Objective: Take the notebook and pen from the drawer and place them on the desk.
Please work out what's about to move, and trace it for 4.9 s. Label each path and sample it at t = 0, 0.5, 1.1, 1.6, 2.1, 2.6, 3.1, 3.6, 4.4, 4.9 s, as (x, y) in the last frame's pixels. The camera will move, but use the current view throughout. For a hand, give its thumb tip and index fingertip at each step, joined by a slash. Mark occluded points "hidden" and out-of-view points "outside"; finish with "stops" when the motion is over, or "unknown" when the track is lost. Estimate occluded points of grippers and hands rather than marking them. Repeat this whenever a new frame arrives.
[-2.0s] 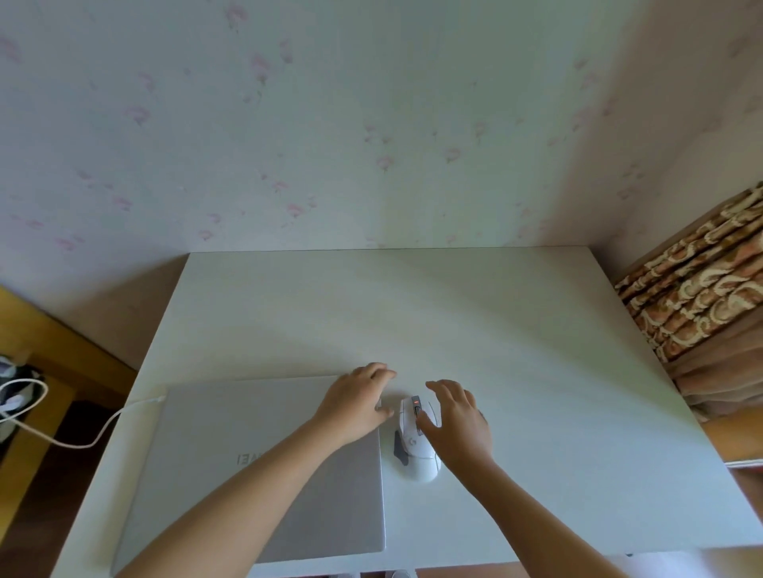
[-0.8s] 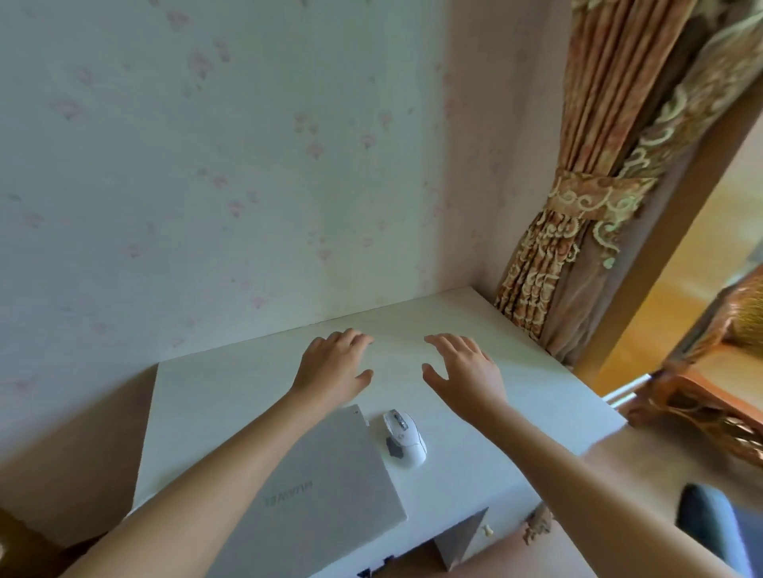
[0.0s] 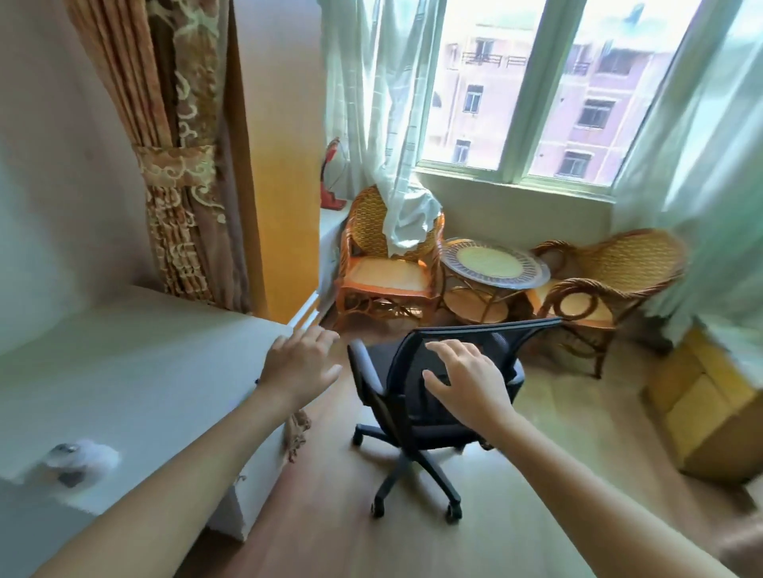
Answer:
left hand: (342, 363)/(337, 333) (608, 394)/(598, 364) (707, 355)/(707, 337) (729, 321)/(728, 310) (718, 297)/(718, 291) (716, 296)/(720, 293) (722, 317)/(726, 316) (705, 344)/(712, 338) (720, 347)/(702, 353) (716, 338)/(699, 351)
right hand: (424, 371)/(429, 344) (703, 433)/(708, 408) outside outside outside (757, 315)/outside (751, 326)/(759, 330) (721, 354)/(735, 358) (715, 366)/(725, 383) (729, 360)/(724, 380)

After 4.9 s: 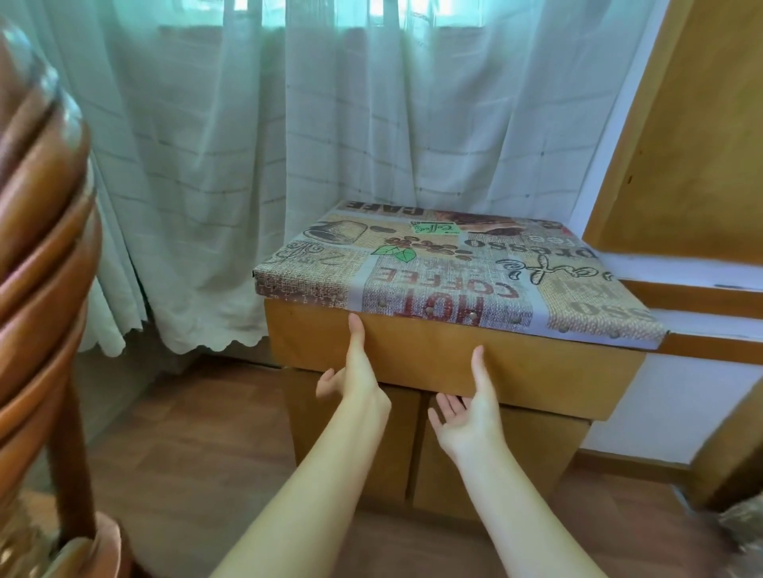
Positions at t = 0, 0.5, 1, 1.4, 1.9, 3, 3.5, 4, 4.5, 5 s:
wooden drawer: (444, 360) (441, 376) (443, 382) (445, 369) (440, 421) (434, 516) stops
brown notebook: hidden hidden hidden hidden (417, 346) (411, 409) (417, 401) (423, 396) (429, 422) (429, 437)
white pen: hidden hidden hidden hidden (478, 318) (478, 318) (475, 322) (487, 325) (539, 323) (568, 317)
left hand: (354, 311)/(336, 365) (364, 324)/(321, 312) (405, 321)/(394, 336) (407, 322)/(393, 341) (400, 370)/(383, 391) (423, 440)/(364, 369) (409, 381)/(381, 382) (405, 368)/(387, 366) (405, 376)/(385, 391) (399, 388)/(377, 410)
right hand: (476, 342)/(456, 380) (484, 369)/(455, 395) (464, 382)/(456, 410) (514, 368)/(519, 354) (534, 461)/(527, 429) (475, 431)/(462, 399) (481, 416)/(476, 410) (504, 424)/(492, 400) (522, 459)/(509, 430) (509, 491)/(518, 429)

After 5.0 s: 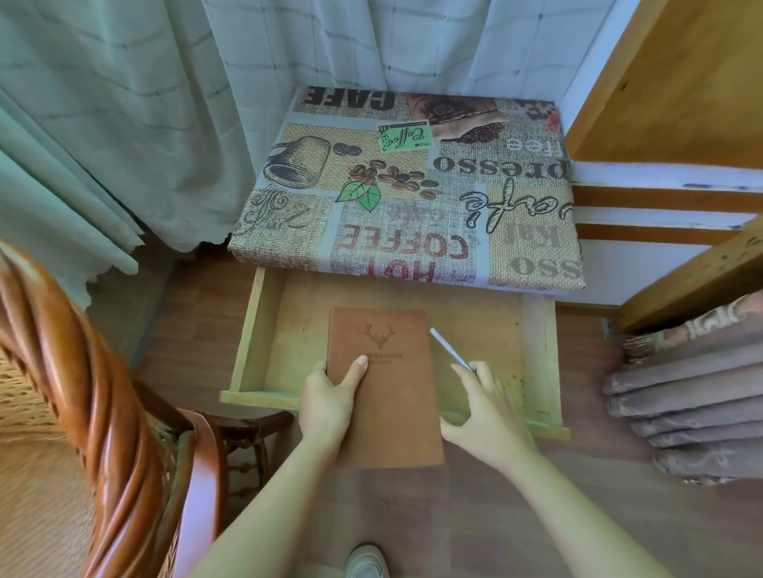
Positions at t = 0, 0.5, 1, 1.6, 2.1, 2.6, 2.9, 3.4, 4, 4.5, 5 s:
wooden drawer: (393, 416) (393, 416) (397, 362) (397, 356) (402, 313) (398, 287) (399, 289) (399, 289) (399, 289) hidden hidden
brown notebook: (385, 385) (390, 375) (388, 346) (394, 330) (380, 282) (381, 264) (382, 267) (416, 250) hidden hidden hidden
white pen: (461, 362) (452, 336) (460, 266) (460, 256) (461, 228) (453, 210) (452, 208) (515, 112) hidden hidden hidden
left hand: (363, 356)/(351, 363) (371, 345)/(359, 355) (374, 310)/(358, 328) (394, 291)/(363, 304) (375, 249)/(349, 265) (368, 241)/(342, 252) (369, 248)/(346, 253) (373, 200)/(358, 155) unknown
right hand: (432, 416)/(451, 363) (444, 425)/(450, 352) (454, 374)/(464, 293) (443, 373)/(471, 275) (445, 327)/(471, 260) (462, 290)/(462, 256) (435, 294)/(458, 242) (450, 243)/(477, 184) unknown

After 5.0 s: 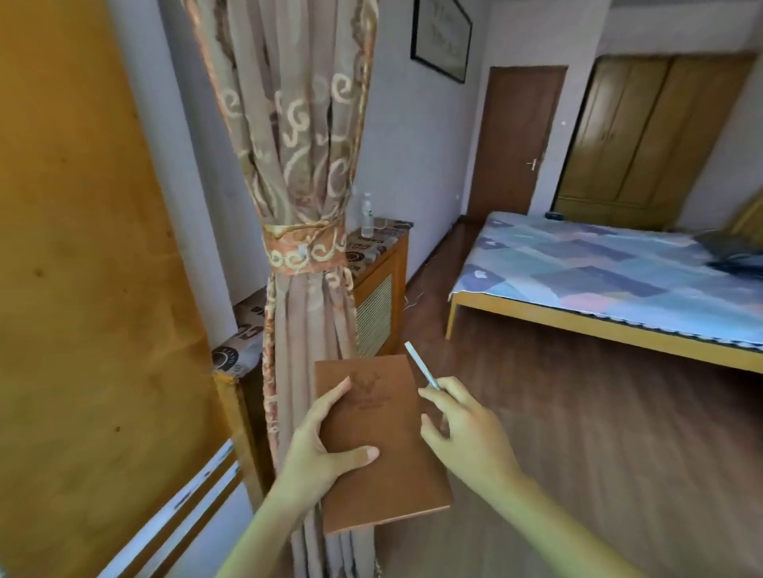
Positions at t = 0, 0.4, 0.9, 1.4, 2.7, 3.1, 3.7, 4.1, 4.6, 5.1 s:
brown notebook: (379, 437) (504, 346) (554, 285) (638, 272) outside outside outside outside outside outside
white pen: (427, 373) (534, 312) (607, 282) (704, 277) outside outside outside outside outside outside
left hand: (380, 454)/(352, 382) (507, 353)/(484, 312) (551, 290)/(544, 255) (632, 277)/(639, 247) outside outside outside outside outside outside
right hand: (422, 416)/(418, 390) (527, 336)/(525, 322) (595, 297)/(597, 294) (684, 285)/(689, 283) outside outside outside outside outside outside

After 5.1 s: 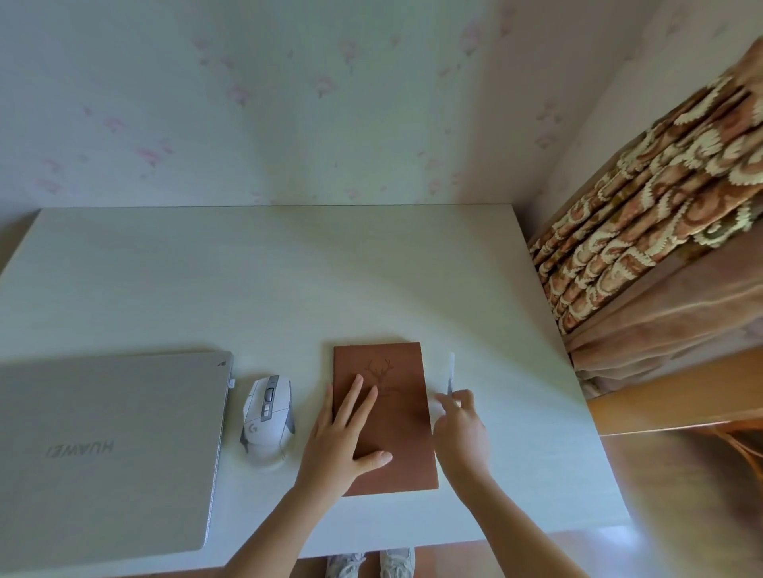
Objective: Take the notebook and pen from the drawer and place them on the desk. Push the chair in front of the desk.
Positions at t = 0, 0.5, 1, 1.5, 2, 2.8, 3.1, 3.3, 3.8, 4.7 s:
left hand: (390, 453)/(374, 387) (391, 452)/(374, 386) (391, 451)/(375, 385) (388, 421)/(362, 374) (357, 429)/(350, 392) outside unknown
right hand: (450, 418)/(439, 394) (460, 424)/(444, 398) (452, 422)/(445, 402) (458, 417)/(452, 400) (471, 461)/(467, 434) outside unknown

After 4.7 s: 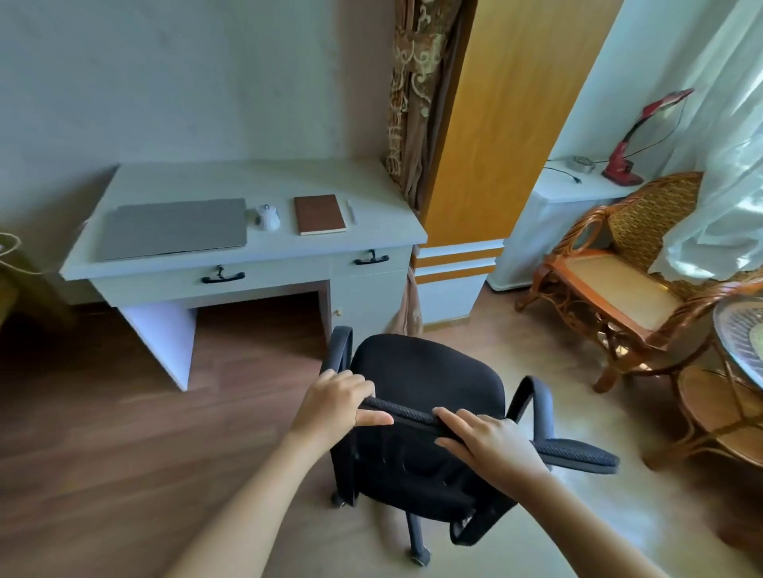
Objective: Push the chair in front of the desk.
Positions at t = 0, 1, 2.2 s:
black office chair: (427, 435) (239, 450) (222, 353)
left hand: (393, 411)/(357, 403) (89, 448)/(63, 467) (108, 315)/(98, 320)
right hand: (440, 436)/(442, 413) (139, 476)/(151, 426) (155, 317)/(163, 303)

